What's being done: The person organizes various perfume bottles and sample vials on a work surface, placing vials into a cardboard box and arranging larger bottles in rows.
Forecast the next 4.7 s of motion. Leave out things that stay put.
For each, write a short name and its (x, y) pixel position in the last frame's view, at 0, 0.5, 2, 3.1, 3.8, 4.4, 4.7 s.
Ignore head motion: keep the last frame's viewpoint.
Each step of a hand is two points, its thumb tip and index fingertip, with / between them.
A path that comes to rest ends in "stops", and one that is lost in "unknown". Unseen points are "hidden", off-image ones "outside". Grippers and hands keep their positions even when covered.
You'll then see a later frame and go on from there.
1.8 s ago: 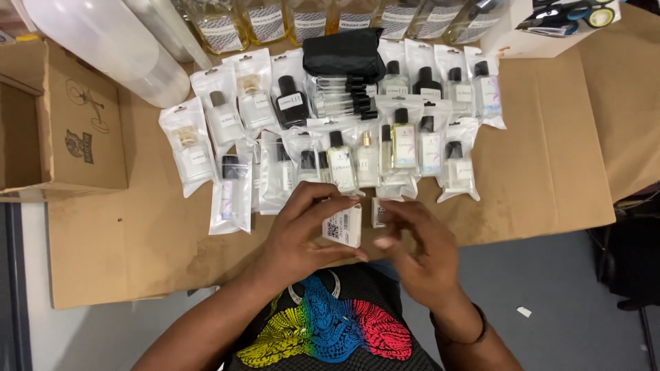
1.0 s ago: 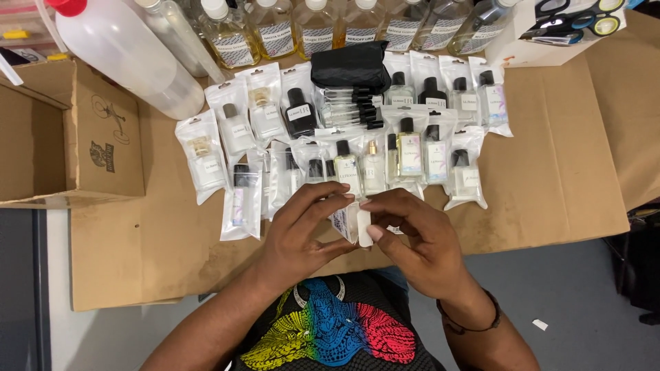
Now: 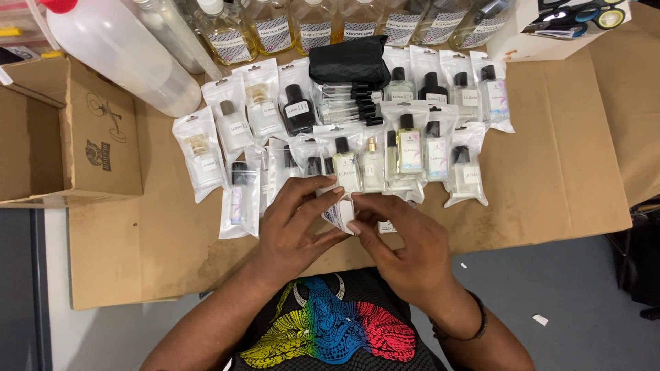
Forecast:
stack of white printed labels: (340, 211) (338, 212) (310, 217) (190, 176) (95, 150) (83, 127) (71, 126)
open cardboard box: (62, 132) (62, 132) (62, 132) (62, 132) (68, 266) (60, 277) (60, 277)
small plastic drawer with yellow handle: hidden hidden hidden hidden outside (67, 70) (56, 97)
left hand: (354, 227)/(338, 190) (354, 223)/(342, 190) (292, 206)/(315, 188) (134, 205)/(62, 163) (50, 351)/(60, 326) (75, 108)/(77, 90) (80, 151)/(86, 134)
right hand: (352, 225)/(356, 197) (344, 218)/(344, 193) (381, 244)/(399, 212) (199, 198)/(200, 171) (104, 175)/(99, 141) (92, 144)/(79, 124) (85, 144)/(67, 121)

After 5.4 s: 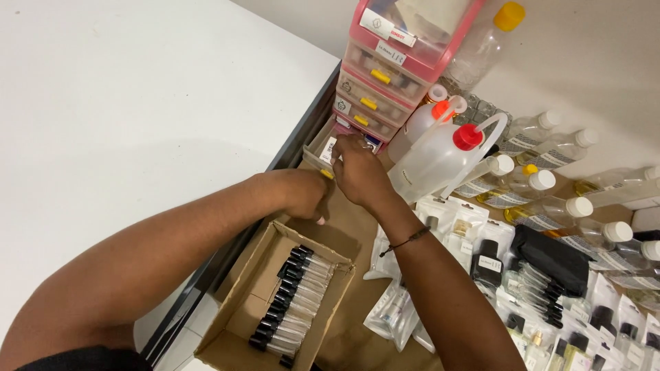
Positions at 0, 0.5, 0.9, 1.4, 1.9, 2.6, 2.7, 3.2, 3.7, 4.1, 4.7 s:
stack of white printed labels: (330, 150) (344, 140) hidden hidden hidden hidden hidden hidden hidden hidden hidden
open cardboard box: (278, 301) (278, 301) (278, 301) (288, 285) (327, 162) (318, 158) stops
small plastic drawer with yellow handle: (330, 155) (347, 144) (362, 138) (364, 145) hidden hidden hidden hidden hidden hidden hidden
left hand: (323, 224)/(312, 201) (320, 192)/(315, 181) (341, 173)/(330, 159) (249, 263)/(238, 278) (279, 138)/(281, 131) (387, 60)/(388, 56) (382, 47)/(372, 56) unknown
right hand: (336, 162)/(337, 159) (347, 174)/(342, 164) (362, 191)/(356, 153) (301, 356)/(320, 312) (360, 219)/(368, 165) outside outside outside outside outside outside

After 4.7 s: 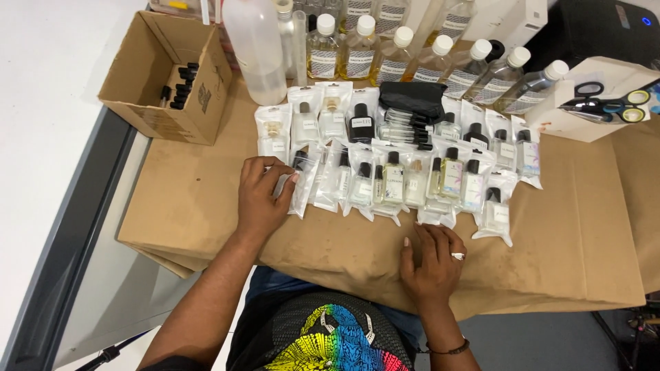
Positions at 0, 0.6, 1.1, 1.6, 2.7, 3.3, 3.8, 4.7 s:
bunch of black-capped sample vials: (406, 128) (406, 128) (406, 128) (400, 125) (398, 129) (397, 125) (401, 122) (379, 117)
left hand: (294, 174)/(291, 173) (293, 171)/(291, 169) (305, 166)/(304, 160) (396, 130)/(392, 100) (396, 136)/(400, 104) (402, 129)/(397, 102) (425, 97)/(398, 90) (378, 98)/(390, 107)
right hand: (407, 237)/(414, 227) (412, 239)/(418, 227) (418, 240)/(420, 227) (421, 144)/(412, 108) (409, 145)/(410, 115) (404, 135)/(408, 117) (406, 127)/(405, 109) (380, 113)/(374, 104)

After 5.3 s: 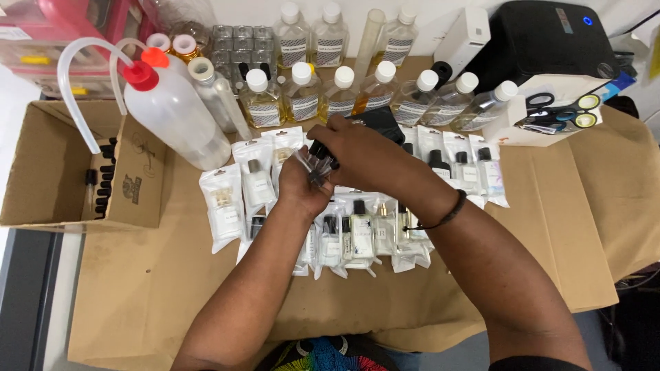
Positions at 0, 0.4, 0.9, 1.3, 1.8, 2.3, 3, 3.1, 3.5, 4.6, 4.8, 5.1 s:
open cardboard box: (85, 165) (85, 165) (85, 165) (85, 165) (85, 165) (85, 165) (85, 165) (85, 165) (85, 165) (134, 273) (194, 241) (261, 207)
bunch of black-capped sample vials: (320, 162) (317, 157) (318, 157) (318, 157) (319, 150) (316, 154) (336, 160) (336, 160) (317, 170) (361, 178) (369, 176) (357, 182)
left hand: (304, 148)/(318, 148) (302, 144)/(315, 145) (299, 148)/(313, 149) (296, 149)/(310, 148) (295, 146)/(308, 145) (296, 148)/(307, 151) (315, 158)/(298, 123) (318, 164)/(292, 126) (304, 192)/(260, 142) (142, 347)/(126, 357) (181, 321)/(171, 329) (241, 283)/(225, 295)
right hand: (339, 177)/(313, 140) (310, 184)/(324, 166) (319, 185)/(325, 181) (325, 183)/(330, 176) (343, 159)/(344, 154) (328, 152)/(352, 124) (336, 141)/(346, 121) (336, 143)/(345, 123) (313, 158)/(318, 133) (360, 158)/(364, 143) (366, 156)/(370, 140) (337, 177)/(341, 146)

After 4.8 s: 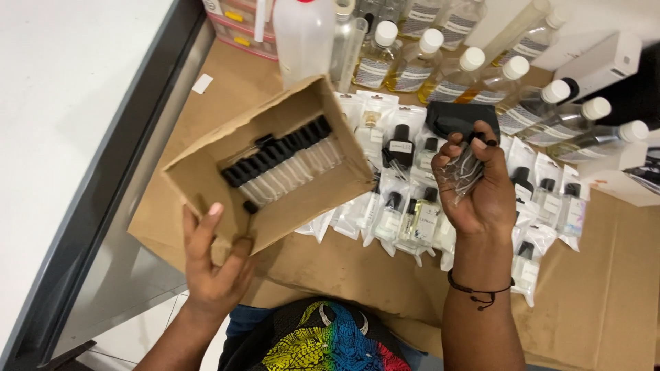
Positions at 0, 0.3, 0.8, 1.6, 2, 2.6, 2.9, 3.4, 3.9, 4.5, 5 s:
open cardboard box: (271, 168) (346, 157) (360, 149) (359, 148) (333, 143) (332, 150) (334, 151) (338, 150) (343, 146) (342, 148) (347, 148)
bunch of black-capped sample vials: (466, 165) (490, 158) (349, 161) (358, 161) hidden hidden hidden hidden hidden hidden hidden
left hand: (250, 233)/(243, 235) (312, 220)/(297, 225) (329, 205)/(325, 211) (326, 204)/(324, 210) (301, 206)/(288, 205) (299, 212)/(288, 216) (300, 212)/(292, 218) (302, 210)/(296, 216) (303, 208)/(302, 214) (307, 205)/(304, 214) (308, 203)/(306, 213)
right hand: (475, 143)/(483, 128) (471, 146)/(487, 116) (354, 162)/(355, 138) (407, 150)/(405, 127) (449, 147)/(447, 139) (366, 151)/(381, 115) (340, 158)/(338, 134) (369, 161)/(363, 129) (329, 187)/(319, 180) (315, 178)/(313, 177) (321, 160)/(313, 150)

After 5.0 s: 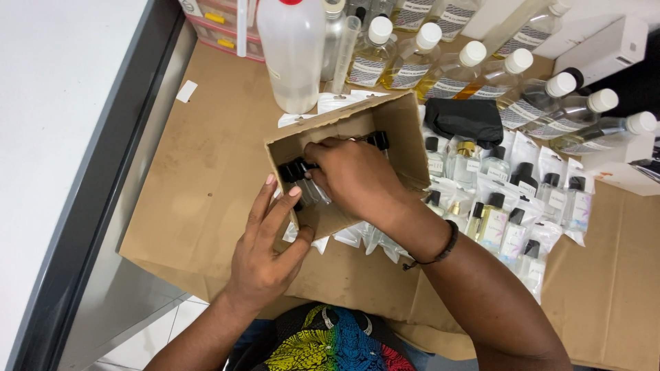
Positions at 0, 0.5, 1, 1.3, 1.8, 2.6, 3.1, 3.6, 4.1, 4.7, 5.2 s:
open cardboard box: (348, 165) (336, 165) (343, 164) (344, 165) (346, 165) (356, 169) (217, 185) (190, 105) (191, 97) stops
black plastic-wrapped package: (464, 120) (464, 120) (464, 119) (465, 120) (463, 118) (333, 142) (230, 153) (189, 114) (184, 109) stops
white-capped bottle of yellow perfume oil: (452, 74) (452, 74) (452, 74) (452, 74) (452, 74) (452, 74) (452, 74) (452, 74) (452, 73) outside (410, 24)
left hand: (309, 222)/(307, 232) (304, 230)/(297, 229) (307, 224)/(303, 227) (309, 224)/(304, 226) (311, 224)/(306, 226) (315, 231)/(308, 236) (222, 264)/(207, 267) (228, 157)/(209, 162) (409, 127)/(408, 110) (389, 81)/(386, 66) (389, 79)/(387, 56)
right hand: (319, 172)/(310, 160) (475, 125)/(478, 98) (448, 138)/(460, 107) (445, 139)/(463, 108) (441, 134)/(461, 107) (340, 153)/(336, 138) (370, 235)/(363, 219) (392, 237)/(391, 226) (486, 86)/(485, 56) outside (430, 4)/outside

